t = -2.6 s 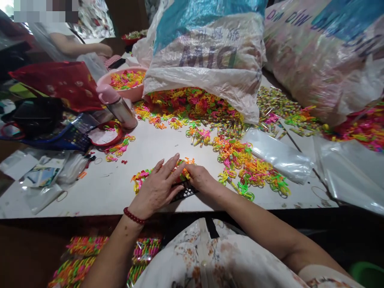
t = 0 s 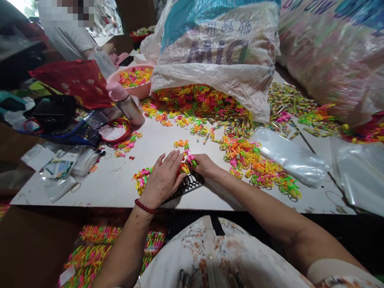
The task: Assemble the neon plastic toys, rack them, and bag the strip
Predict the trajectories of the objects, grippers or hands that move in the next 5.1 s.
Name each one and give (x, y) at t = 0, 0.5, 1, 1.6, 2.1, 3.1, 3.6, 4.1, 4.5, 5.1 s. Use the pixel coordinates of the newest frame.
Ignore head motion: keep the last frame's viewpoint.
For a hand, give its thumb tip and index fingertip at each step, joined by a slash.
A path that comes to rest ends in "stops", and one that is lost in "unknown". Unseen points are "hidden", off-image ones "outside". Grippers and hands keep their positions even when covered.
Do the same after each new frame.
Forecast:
pink and yellow toy bicycle: (188, 159) (191, 170) hidden hidden hidden hidden hidden hidden hidden hidden
yellow and green toy bicycle: hidden hidden hidden hidden hidden (206, 151) (187, 157) (187, 164) hidden hidden
green and yellow toy bicycle: hidden hidden hidden hidden hidden hidden hidden hidden (201, 130) (204, 138)
left hand: (183, 173)/(186, 155) (188, 174)/(193, 158) (188, 169)/(189, 152) (189, 169)/(187, 150) (187, 175)/(192, 161) (189, 176)/(190, 164) (188, 177)/(192, 165) (191, 177)/(193, 155) (190, 177)/(192, 160) (190, 176)/(191, 158)
right hand: (189, 166)/(188, 168) (188, 168)/(183, 164) (258, 182)/(256, 185) (244, 190)/(239, 181) (230, 179)/(237, 181) (206, 157)/(204, 156) (186, 163)/(182, 161) (187, 168)/(181, 163) (198, 144)/(198, 141) (209, 145)/(210, 137)

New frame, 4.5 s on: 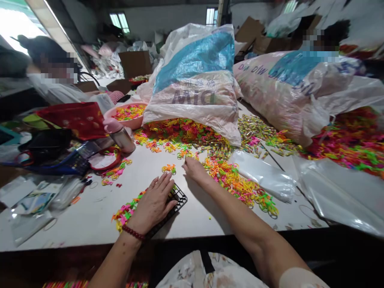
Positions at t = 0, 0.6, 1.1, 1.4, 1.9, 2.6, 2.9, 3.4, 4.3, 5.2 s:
black plastic grid rack: (173, 206) (172, 206) (171, 208) (170, 211) (170, 202) (162, 203) (160, 201) (160, 201) (156, 197) (154, 196)
green and yellow toy bicycle: (185, 154) (187, 161) (180, 179) (174, 186) hidden hidden hidden hidden hidden hidden
orange and yellow toy bicycle: hidden hidden hidden hidden hidden hidden hidden hidden (157, 213) (147, 221)
left hand: (174, 200)/(175, 182) (174, 200)/(175, 181) (174, 201)/(175, 182) (174, 201)/(174, 177) (171, 190)/(169, 171) (171, 177)/(166, 162) (195, 211)/(196, 200) (163, 236)/(170, 224) (145, 228)/(142, 223) (127, 234)/(125, 227)
right hand: (182, 167)/(183, 165) (192, 167)/(193, 161) (174, 182)/(174, 181) (178, 188)/(169, 182) (196, 181)/(194, 177) (251, 198)/(250, 185) (248, 186)/(248, 174) (215, 175)/(217, 179) (152, 222)/(152, 223) (142, 230)/(146, 230)

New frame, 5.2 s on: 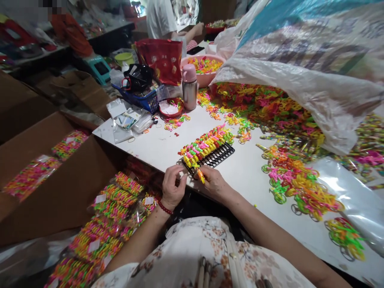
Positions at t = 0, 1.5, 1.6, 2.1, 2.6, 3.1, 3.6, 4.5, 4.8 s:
black plastic grid rack: (212, 158) (216, 160) (217, 160) (215, 157) (213, 156) (214, 157) (212, 156) (217, 150) (216, 148)
orange and yellow toy bicycle: (200, 174) (203, 179) (203, 179) (197, 174) (196, 169) (197, 170) (195, 170) (196, 167) (196, 165)
orange toy bicycle with yellow wheels: hidden hidden hidden hidden (250, 157) (256, 158) (256, 158) (208, 163) (206, 161)
left hand: (184, 175)/(185, 169) (201, 176)/(209, 167) (201, 175)/(210, 165) (196, 170)/(204, 160) (198, 172)/(203, 156) (199, 173)/(204, 157) (196, 170)/(201, 155) (201, 173)/(199, 152) (202, 172)/(200, 151)
right hand: (195, 179)/(198, 181) (273, 160)/(271, 158) (268, 161)/(267, 161) (259, 146)/(259, 144) (237, 176)/(229, 174) (244, 174)/(246, 171) (251, 163)/(249, 166) (198, 170)/(199, 172) (197, 170)/(198, 169)

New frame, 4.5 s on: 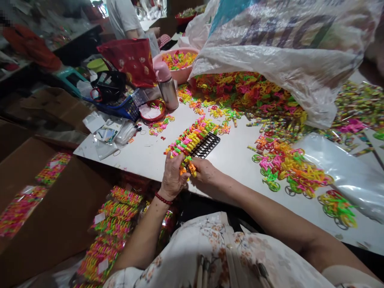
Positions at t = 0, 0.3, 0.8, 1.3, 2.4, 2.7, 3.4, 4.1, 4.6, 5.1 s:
black plastic grid rack: (202, 150) (201, 148) (201, 148) (201, 148) (203, 151) (199, 148) (193, 147) (193, 147) (192, 148) (194, 143)
multicolored toy bicycle: hidden hidden hidden hidden hidden hidden hidden (232, 148) (219, 147) (189, 157)
left hand: (190, 176)/(183, 155) (190, 175)/(184, 154) (177, 176)/(178, 170) (183, 173)/(185, 175) (200, 175)/(205, 160) (192, 168)/(197, 157) (187, 167)/(190, 157) (187, 166)/(189, 156) (182, 166)/(182, 149) (180, 167)/(175, 149)
right hand: (188, 172)/(190, 174) (187, 172)/(189, 171) (190, 170)/(188, 169) (189, 173)/(189, 173) (258, 152)/(256, 154) (252, 143)/(245, 141) (226, 130)/(226, 130) (242, 150)/(240, 151) (224, 153)/(220, 150) (185, 164)/(187, 164)

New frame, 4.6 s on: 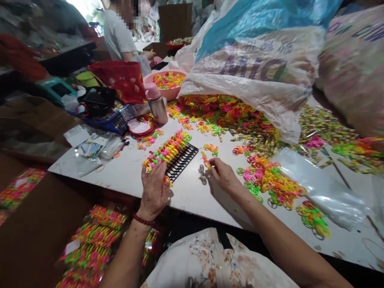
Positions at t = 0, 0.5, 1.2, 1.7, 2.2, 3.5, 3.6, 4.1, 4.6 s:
multicolored toy bicycle: (206, 161) (176, 171) (183, 166) (191, 161) (176, 172) (173, 180) (175, 178) hidden hidden
orange toy bicycle with green wheel: (211, 149) (211, 149) (211, 149) (211, 149) (211, 149) (211, 149) (211, 149) (217, 151) (220, 165)
small wrapped stick: hidden (219, 170) (219, 170) (219, 170) (219, 170) (219, 170) (219, 170) (224, 183) (245, 202)
left hand: (168, 181)/(168, 165) (167, 183)/(162, 165) (166, 183)/(161, 165) (168, 182)/(161, 165) (167, 182)/(161, 164) (177, 181)/(176, 170) (179, 183)/(177, 168) (214, 153)/(218, 144) unknown
right hand: (210, 167)/(207, 164) (172, 179)/(174, 179) (179, 176)/(181, 175) (187, 172)/(190, 172) (170, 177)/(169, 176) (169, 181)/(165, 179) (180, 179)/(176, 174) (229, 186)/(223, 183) (248, 209)/(240, 197)

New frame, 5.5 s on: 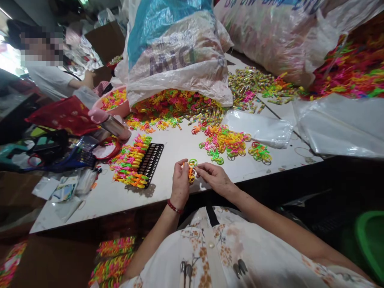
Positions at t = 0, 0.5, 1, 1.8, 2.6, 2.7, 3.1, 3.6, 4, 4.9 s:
orange toy bicycle with green wheel: (192, 170) (193, 170) (190, 174) (169, 161) stops
pink and green toy bicycle: hidden hidden hidden (199, 145) (192, 151) (186, 149) (178, 151) (183, 158) (184, 158) (190, 165)
small wrapped stick: hidden hidden hidden hidden hidden (194, 116) (192, 138) (191, 157) (200, 158) (198, 164)
left hand: (187, 163)/(188, 163) (187, 162)/(188, 162) (186, 164)/(185, 165) (198, 148)/(202, 143) (193, 152)/(191, 151) (189, 147)/(187, 150) (178, 145)/(178, 151) (181, 152)/(181, 156) (186, 161)/(186, 159) (188, 158)/(189, 163)
right hand: (196, 170)/(193, 170) (196, 171)/(194, 171) (192, 177)/(190, 179) (203, 153)/(201, 153) (198, 125)/(197, 123) (194, 120)/(194, 119) (192, 138)/(191, 138) (192, 159)/(195, 162) (198, 161)/(201, 164) (197, 168)/(195, 168)

